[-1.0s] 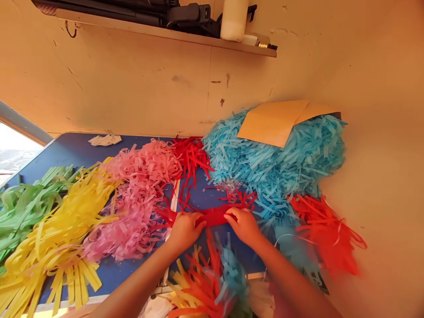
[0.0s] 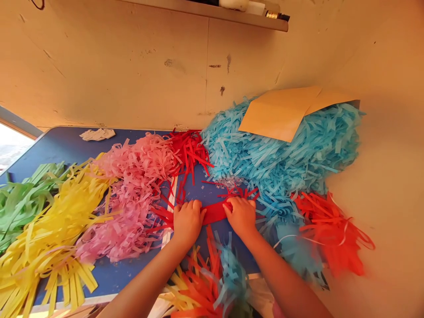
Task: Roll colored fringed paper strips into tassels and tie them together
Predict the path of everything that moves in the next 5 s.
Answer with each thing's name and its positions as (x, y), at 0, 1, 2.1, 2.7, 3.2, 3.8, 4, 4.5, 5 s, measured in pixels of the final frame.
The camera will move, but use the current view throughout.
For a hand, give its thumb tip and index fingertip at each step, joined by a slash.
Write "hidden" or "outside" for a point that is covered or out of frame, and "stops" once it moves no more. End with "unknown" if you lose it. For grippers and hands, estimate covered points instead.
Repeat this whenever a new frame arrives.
red fringed paper tassel: (214, 212) (213, 210) (210, 209) stops
left hand: (204, 209)/(200, 208) (202, 214)/(202, 218) (206, 212)/(205, 210) (195, 208)/(192, 211) (195, 208)/(201, 206) (202, 212)/(207, 212) (203, 210)/(205, 211) (200, 209)/(203, 210) (196, 210)/(194, 213)
right hand: (227, 202)/(229, 203) (222, 208)/(222, 209) (216, 207)/(218, 210) (223, 206)/(225, 208) (225, 202)/(226, 203) (210, 207)/(213, 210) (209, 206)/(212, 208) (212, 207)/(212, 209) (221, 205)/(223, 207)

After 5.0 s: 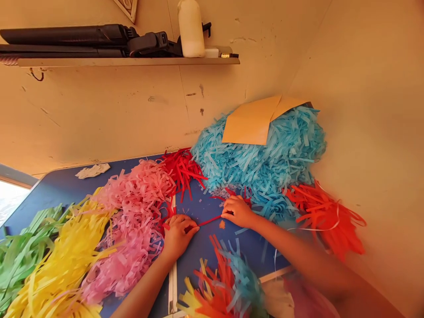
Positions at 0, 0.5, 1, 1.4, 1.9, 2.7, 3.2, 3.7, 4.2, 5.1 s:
red fringed paper tassel: (209, 221) (211, 218) (209, 221) (202, 215) (206, 268) (184, 284) (203, 278) (215, 281) (219, 293) (227, 304)
left hand: (198, 225)/(196, 228) (200, 223)/(206, 220) (205, 225)/(212, 222) (198, 218)/(202, 216) (180, 237)/(185, 236) (159, 251)/(165, 251) (194, 240)/(197, 244) (213, 247)/(215, 248) (226, 261)/(226, 264) (228, 260)/(237, 266)
right hand: (221, 215)/(223, 216) (222, 213)/(224, 214) (214, 220)/(215, 222) (204, 215)/(206, 217) (186, 240)/(194, 240) (202, 201)/(196, 199) (202, 243)/(200, 241) (220, 247)/(219, 243) (227, 257)/(227, 262) (240, 257)/(234, 259)

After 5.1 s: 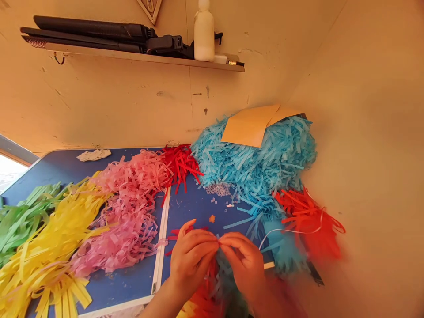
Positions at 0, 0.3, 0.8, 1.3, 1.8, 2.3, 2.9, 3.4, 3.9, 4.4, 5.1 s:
red fringed paper tassel: (207, 283) (214, 276) (230, 272) (248, 268) (200, 286) (174, 282) (181, 287) (186, 290) (189, 299) stops
thin white ribbon: (285, 231) (285, 231) (285, 226) (270, 211) (221, 245) (199, 246) (202, 248) (197, 247) (256, 239) (225, 232) (210, 227)
pink paper tassel: hidden hidden hidden hidden hidden hidden hidden hidden hidden (142, 169) (189, 263)
right hand: (223, 243)/(218, 244) (224, 245)/(217, 245) (330, 211)/(326, 218) (276, 227)/(271, 231) (233, 211)/(234, 215) (195, 247)/(192, 257) (200, 247)/(197, 255) (196, 252)/(190, 243) (288, 204)/(284, 214) (239, 221)/(234, 225) (203, 229)/(201, 233)

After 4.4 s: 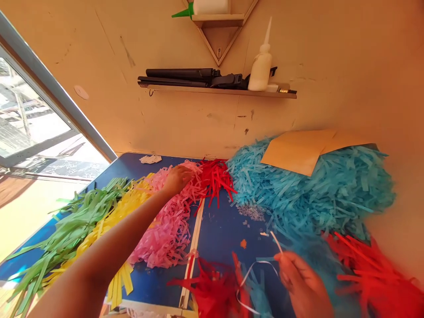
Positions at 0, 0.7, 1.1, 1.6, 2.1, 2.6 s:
thin white ribbon: (262, 262) (249, 252) (245, 251) (246, 252) (250, 254) (251, 258)
pink paper tassel: (187, 177) (229, 286) (230, 293) (230, 291) (232, 291) (229, 296)
left hand: (192, 175)/(194, 175) (242, 253)/(235, 259) (243, 254)/(237, 258) (245, 255)/(239, 258) (246, 261)/(243, 263) (248, 266)/(246, 267)
right hand: (284, 256)/(275, 258) (245, 252)/(240, 256) (243, 253)/(239, 266) (243, 254)/(240, 265) (246, 255)/(242, 262) (250, 259)/(243, 257)

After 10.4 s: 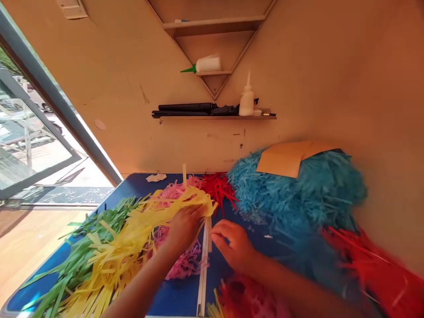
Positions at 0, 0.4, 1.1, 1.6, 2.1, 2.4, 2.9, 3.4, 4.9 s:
yellow fringed paper strip: (185, 203) (219, 225) (224, 244) (227, 225) (242, 245) (241, 241) (242, 241) (242, 239) (240, 235)
left hand: (199, 215)/(205, 209) (230, 232)/(233, 233) (237, 261)/(241, 251) (227, 234)/(233, 229) (245, 259)/(253, 254) (237, 250)/(244, 251) (232, 237)/(229, 243) (231, 235)/(226, 241) (231, 232)/(227, 240)
right hand: (209, 240)/(203, 242) (261, 234)/(259, 235) (255, 223)/(251, 218) (220, 242)/(218, 240) (294, 241)/(290, 241) (257, 250)/(255, 252) (255, 236)/(254, 240) (254, 234)/(254, 238) (251, 230)/(255, 235)

